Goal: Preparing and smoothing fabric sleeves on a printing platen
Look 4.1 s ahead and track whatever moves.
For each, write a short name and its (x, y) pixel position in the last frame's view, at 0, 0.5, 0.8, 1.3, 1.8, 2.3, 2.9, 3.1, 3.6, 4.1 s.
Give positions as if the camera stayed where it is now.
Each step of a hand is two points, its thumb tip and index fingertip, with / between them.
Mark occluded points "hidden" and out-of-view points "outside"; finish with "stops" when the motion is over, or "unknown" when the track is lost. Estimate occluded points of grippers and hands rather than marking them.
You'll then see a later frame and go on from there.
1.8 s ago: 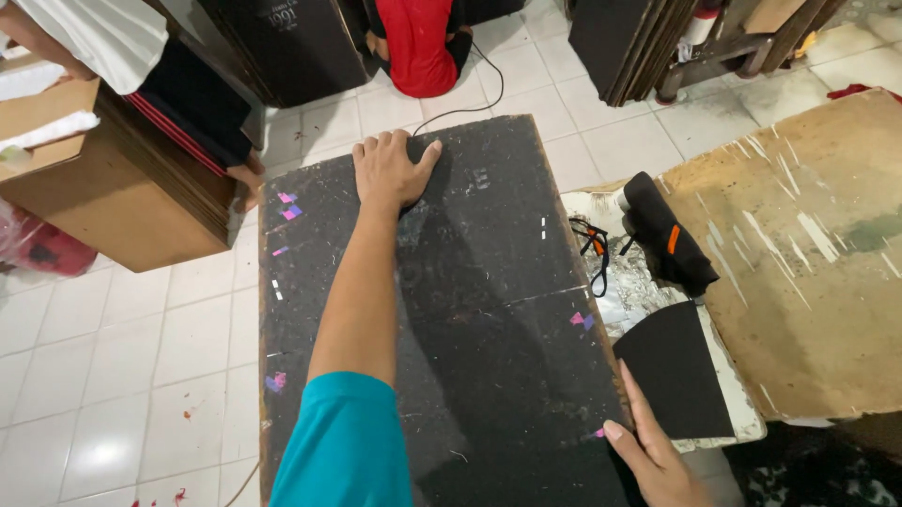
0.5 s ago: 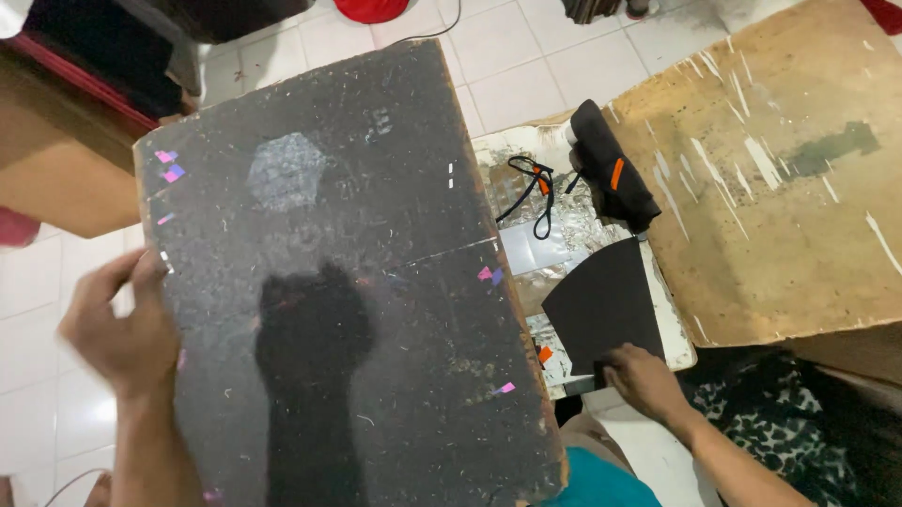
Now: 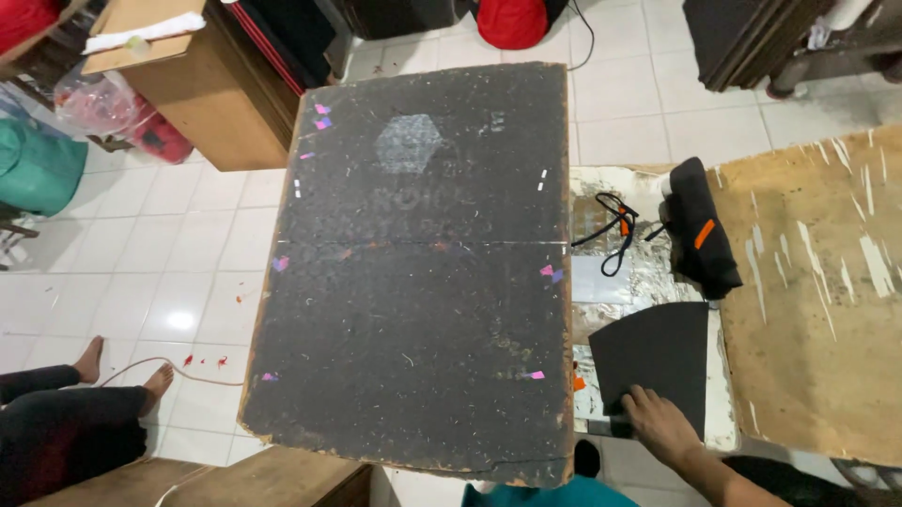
black fabric sleeve piece: (654, 363) (708, 299) (562, 299) (322, 430) (313, 317) (450, 247) (391, 47) (401, 106) (429, 153) (439, 157)
right hand: (641, 420)/(625, 403) (740, 266)/(732, 261) (570, 310)/(558, 308) (328, 360)/(333, 348) (401, 300)/(409, 296) (712, 225)/(717, 207) (555, 42)/(548, 37) (542, 99)/(534, 113) (533, 120)/(562, 99) (555, 113)/(575, 125)

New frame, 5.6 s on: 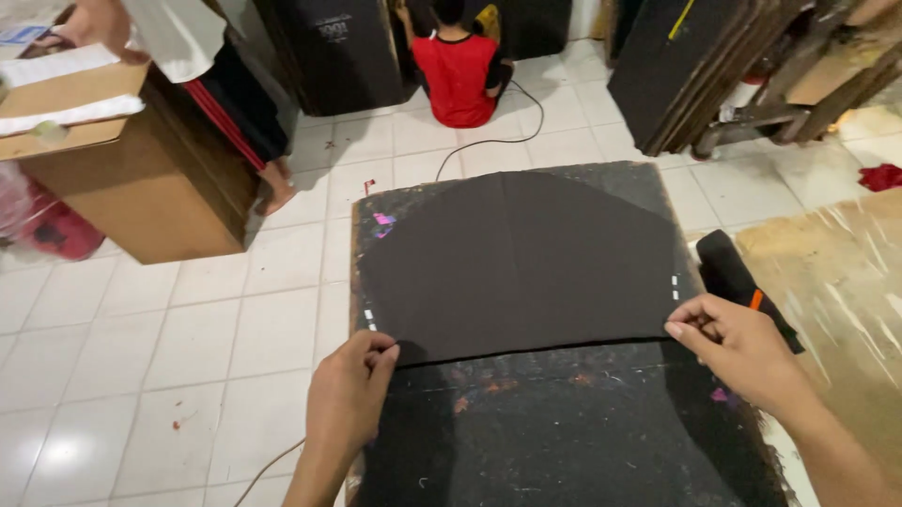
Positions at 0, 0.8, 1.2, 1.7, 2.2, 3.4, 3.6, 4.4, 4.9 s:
black fabric sleeve piece: (516, 268) (515, 284) (524, 288) (538, 281) (523, 285) stops
left hand: (393, 350)/(391, 352) (393, 368)/(391, 376) (395, 371)/(391, 377) (394, 376)/(393, 379) (469, 378)/(460, 336) (529, 443)/(503, 350) (531, 390)/(497, 314) (476, 293)/(449, 243) (461, 341)/(415, 294)
right hand: (674, 326)/(673, 333) (680, 355)/(680, 359) (682, 359)/(684, 361) (693, 354)/(698, 349) (607, 325)/(594, 305) (632, 427)/(644, 345) (611, 411)/(623, 341) (491, 238)/(507, 184) (698, 318)/(711, 276)

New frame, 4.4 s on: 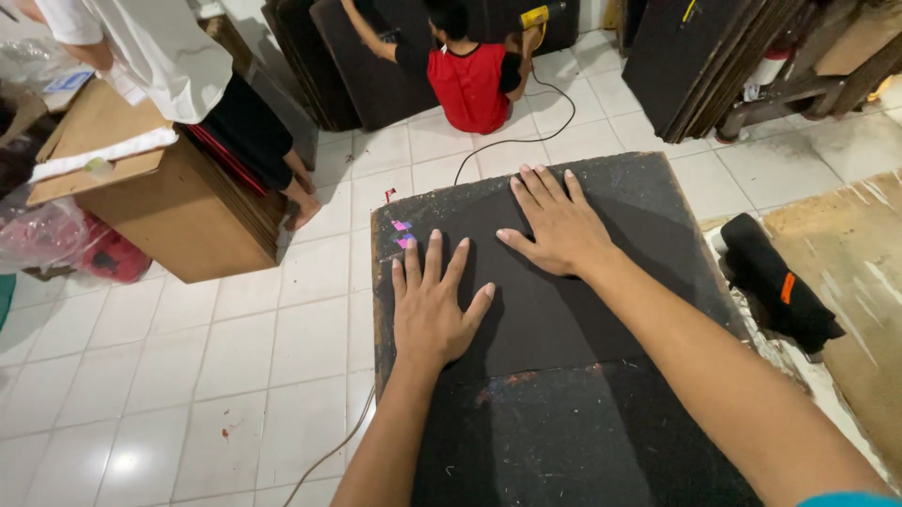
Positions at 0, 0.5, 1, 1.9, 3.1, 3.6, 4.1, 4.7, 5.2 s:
navy cord with orange tag: hidden hidden hidden (669, 301) outside outside (583, 483) (596, 484) (589, 450)
left hand: (493, 291)/(465, 245) (480, 336)/(435, 294) (474, 334)/(431, 297) (707, 416)/(651, 357) outside outside outside outside outside
right hand: (505, 237)/(519, 185) (717, 305)/(730, 262) (893, 411)/(880, 393) (691, 290)/(698, 293) outside unknown

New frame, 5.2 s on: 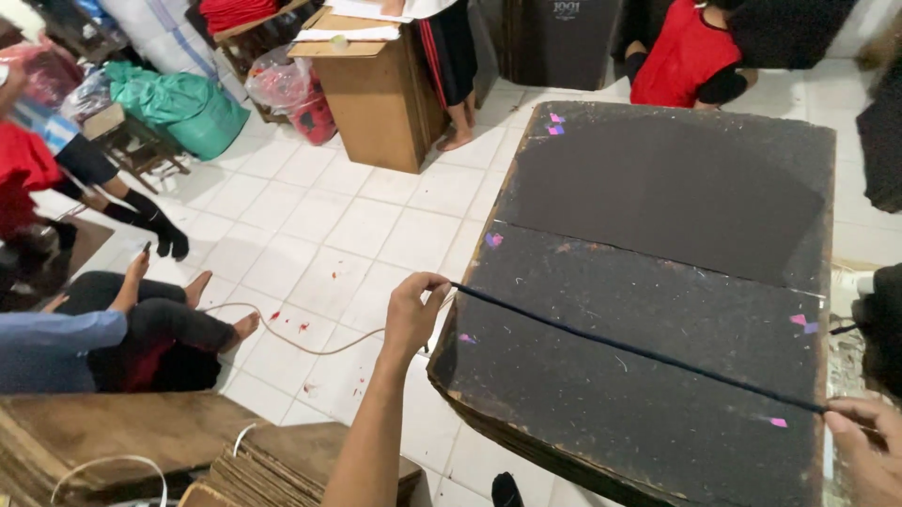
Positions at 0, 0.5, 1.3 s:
navy cord with orange tag: (627, 348) (640, 366) (647, 362)
left hand: (445, 286)/(448, 287) (435, 305)/(437, 280) (412, 342)/(394, 321)
right hand: (831, 415)/(833, 405) (797, 425)/(815, 397) (802, 401)/(839, 355)

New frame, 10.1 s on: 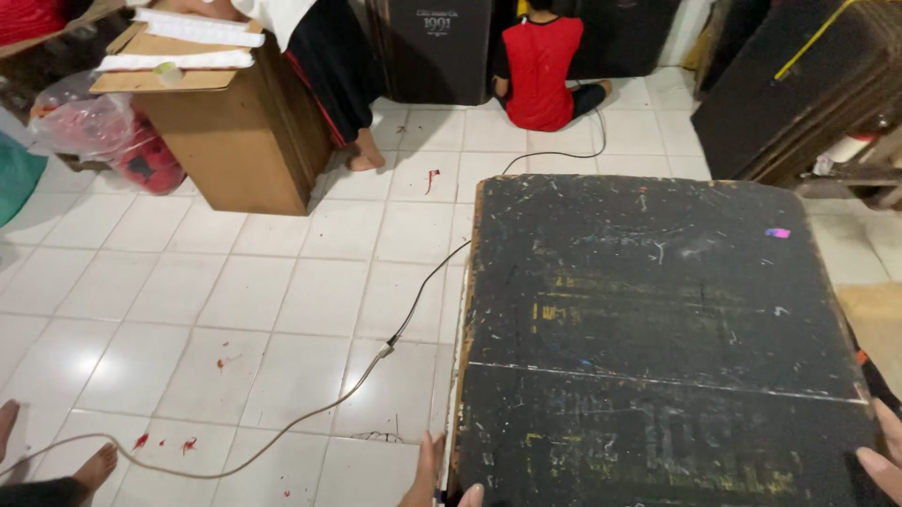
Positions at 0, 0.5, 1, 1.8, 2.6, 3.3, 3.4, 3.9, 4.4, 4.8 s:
rolled black fabric bundle tied with cord: (863, 363) (863, 363) (863, 363) (863, 363) (849, 369) outside outside outside outside outside
left hand: (443, 445)/(439, 445) (530, 434)/(483, 364) (665, 319)/(645, 255) outside/(833, 481) (875, 483)/(825, 397) outside/(869, 454) outside outside outside outside

